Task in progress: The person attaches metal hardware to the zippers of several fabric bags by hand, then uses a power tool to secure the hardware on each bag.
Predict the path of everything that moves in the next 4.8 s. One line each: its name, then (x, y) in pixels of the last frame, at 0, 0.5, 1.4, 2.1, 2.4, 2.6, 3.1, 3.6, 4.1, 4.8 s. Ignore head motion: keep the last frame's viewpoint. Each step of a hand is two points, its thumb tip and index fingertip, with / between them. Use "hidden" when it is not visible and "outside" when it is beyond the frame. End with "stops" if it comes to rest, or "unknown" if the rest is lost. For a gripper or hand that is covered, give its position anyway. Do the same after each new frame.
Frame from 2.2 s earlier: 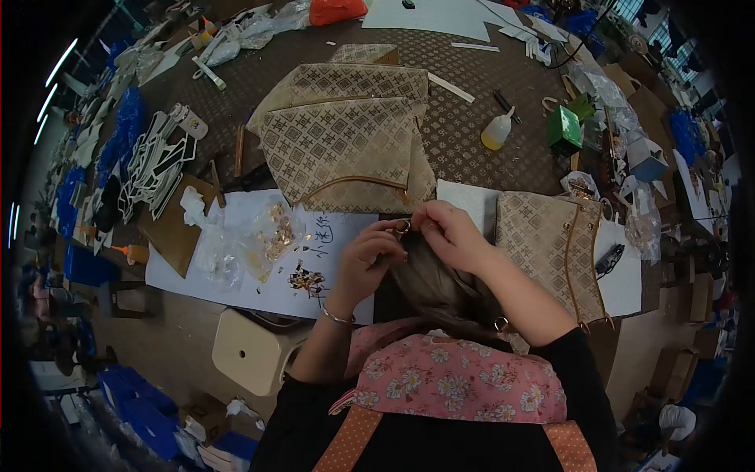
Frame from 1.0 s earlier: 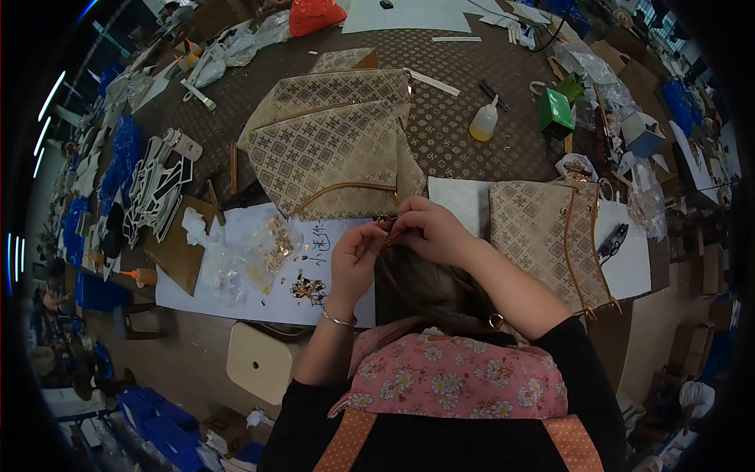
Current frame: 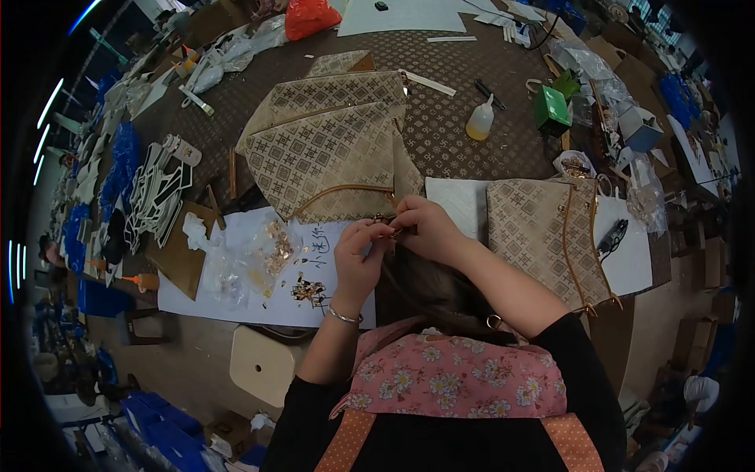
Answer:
beige patterned fabric bag with tan zipper: (427, 287) (426, 288) (430, 287) (429, 289) (428, 289) (427, 285) (437, 294) (398, 273) (404, 279) (368, 259)
left hand: (385, 241)/(386, 232) (388, 241)/(387, 233) (389, 236)/(394, 229) (393, 239)/(390, 233) (388, 236)/(385, 228) (379, 225)/(381, 224) (354, 220)/(359, 219) (306, 216)/(315, 212) (315, 209)/(326, 207) (342, 296)/(322, 282)
right hand: (398, 240)/(393, 231) (399, 240)/(396, 233) (400, 239)/(397, 229) (403, 239)/(395, 231) (399, 238)/(393, 228) (393, 235)/(388, 223) (403, 259)/(399, 254) (469, 354)/(470, 349) (467, 331)/(468, 329) (502, 266)/(500, 244)

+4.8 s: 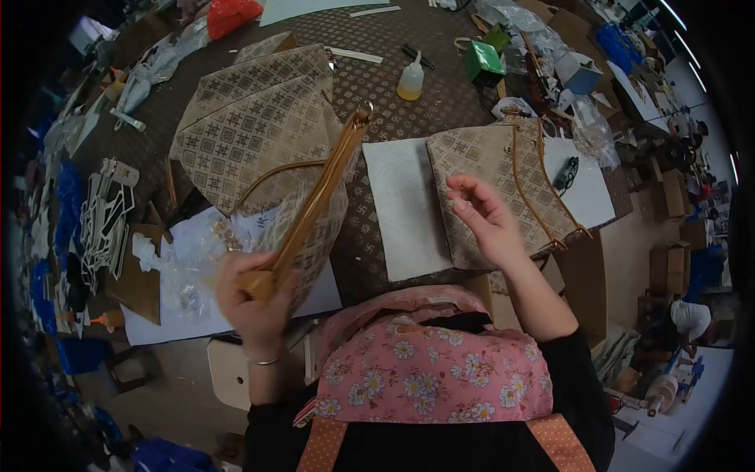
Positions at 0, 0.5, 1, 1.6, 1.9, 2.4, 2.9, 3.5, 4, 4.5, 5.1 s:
beige patterned fabric bag with tan zipper: (309, 218) (408, 198) (420, 194) (376, 203) stops
beige patterned fabric bag with tan zipper: (251, 142) (251, 142) (251, 142) (347, 181) (362, 185) (370, 207) (337, 271) (314, 284) (329, 285) (332, 288) (340, 290)
small gold metal hardware piece: hidden hidden hidden hidden hidden hidden hidden hidden (255, 277) (287, 253) (288, 254)
left hand: (291, 269)/(266, 256) (433, 298)/(439, 280) (219, 194)/(210, 201) (359, 270)/(367, 250) (334, 254)/(326, 234) (326, 264)/(319, 241) (291, 252)/(258, 220) (259, 271)/(252, 257) (252, 279)/(250, 268) (264, 264)/(265, 256) (280, 271)/(280, 261)
right hand: (457, 205)/(450, 183) (438, 253)/(439, 219) (466, 218)/(451, 191) (369, 194)/(364, 182) (388, 199)/(379, 176) (403, 233)/(392, 208) (359, 303)/(349, 273) (294, 282)/(274, 250) (260, 289)/(243, 266) (295, 245)/(283, 245) (294, 246)/(284, 242)

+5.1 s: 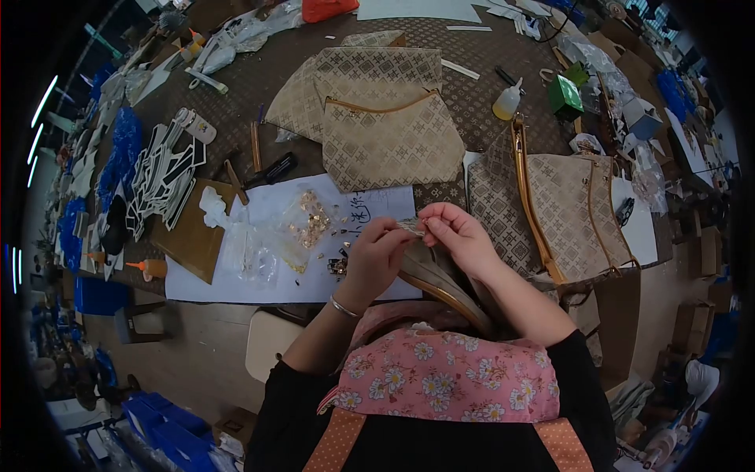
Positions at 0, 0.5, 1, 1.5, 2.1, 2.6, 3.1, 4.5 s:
small gold metal hardware piece: (422, 229) (402, 244) (398, 241) (400, 238) hidden hidden (397, 243) (397, 245)
left hand: (405, 245)/(410, 235) (398, 253)/(393, 244) (398, 246)/(392, 241) (397, 245)/(390, 241) (392, 263)/(389, 257) (393, 264)/(390, 259) (391, 253)/(394, 247) (392, 246)/(392, 237)
right hand: (431, 223)/(421, 217) (411, 244)/(402, 238) (408, 240)/(398, 235) (406, 236)/(398, 231) (403, 246)/(379, 234) (402, 246)/(386, 238) (407, 245)/(401, 239) (404, 248)/(397, 237)

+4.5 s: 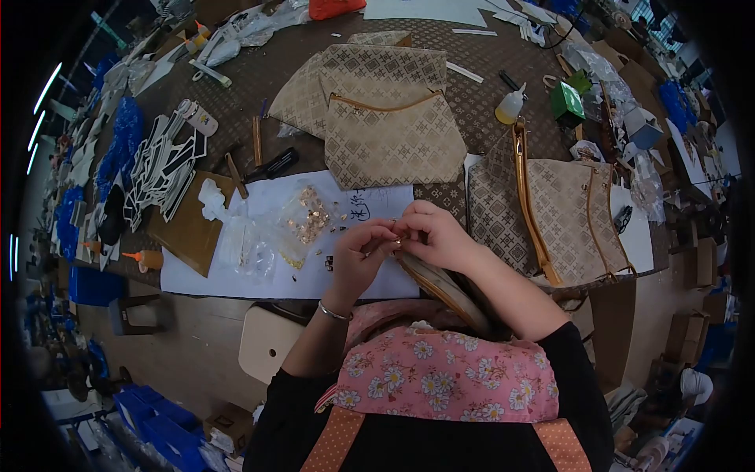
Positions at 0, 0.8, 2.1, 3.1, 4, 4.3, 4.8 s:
beige patterned fabric bag with tan zipper: (441, 286) (441, 285) (441, 285) (424, 247) (425, 265) (388, 210) (473, 207)
left hand: (392, 243)/(393, 234) (393, 244)/(395, 233) (393, 228)/(395, 226) (333, 180)/(342, 181) (385, 244)/(384, 227) (345, 234)/(317, 218) (373, 165)/(353, 145)
right hand: (405, 246)/(398, 234) (405, 245)/(402, 237) (406, 237)/(407, 225) (485, 316)/(486, 317) (508, 288)/(494, 287) (498, 262)/(486, 240) (518, 254)/(524, 203)

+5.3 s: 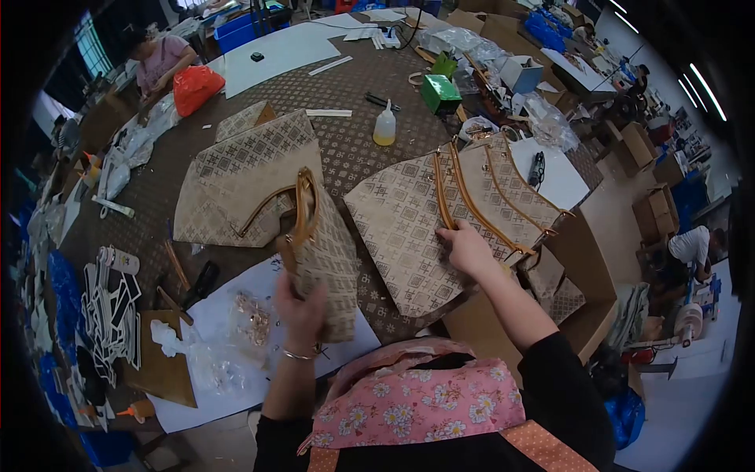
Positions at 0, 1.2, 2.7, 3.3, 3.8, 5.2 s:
beige patterned fabric bag with tan zipper: (405, 230) (386, 229) stops
beige patterned fabric bag with tan zipper: (321, 254) (370, 312) (364, 329) (366, 327) (365, 334) (358, 341)
small gold metal hardware piece: hidden hidden (341, 289) (338, 274) (331, 294) (326, 313)
left hand: (323, 279)/(311, 266) (307, 342)/(302, 335) (331, 326)/(329, 309) (324, 317)/(325, 303) (329, 330)/(332, 318) (322, 319)/(317, 313)
right hand: (456, 251)/(441, 232) (388, 299)/(362, 281) (344, 292)/(337, 285) (342, 277)/(335, 271) (341, 292)/(334, 285) (335, 316)/(322, 311)

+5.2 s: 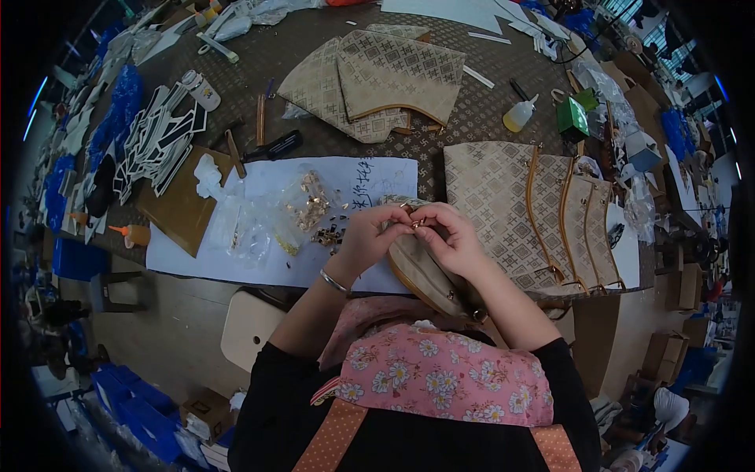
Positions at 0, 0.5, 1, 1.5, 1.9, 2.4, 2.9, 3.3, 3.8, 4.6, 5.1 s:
small gold metal hardware piece: (415, 225) (405, 220) (406, 218) (394, 218) (395, 227) (399, 231) (396, 233) (396, 227) (404, 229) stops
left hand: (407, 230)/(405, 221) (397, 234)/(399, 232) (393, 232)/(394, 229) (385, 239)/(388, 238) (385, 231)/(385, 226) (387, 234)/(392, 228) (386, 233)/(391, 229) (387, 231)/(390, 224) (397, 234)/(398, 224) stops
right hand: (422, 233)/(416, 220) (414, 227)/(404, 203) (415, 223)/(412, 207) (407, 216)/(404, 212) (404, 229)/(400, 221) (408, 237)/(405, 231) (411, 238)/(408, 232) (406, 237)/(403, 224) (407, 231)/(401, 222) (407, 232)/(402, 224) (406, 233)/(406, 227)

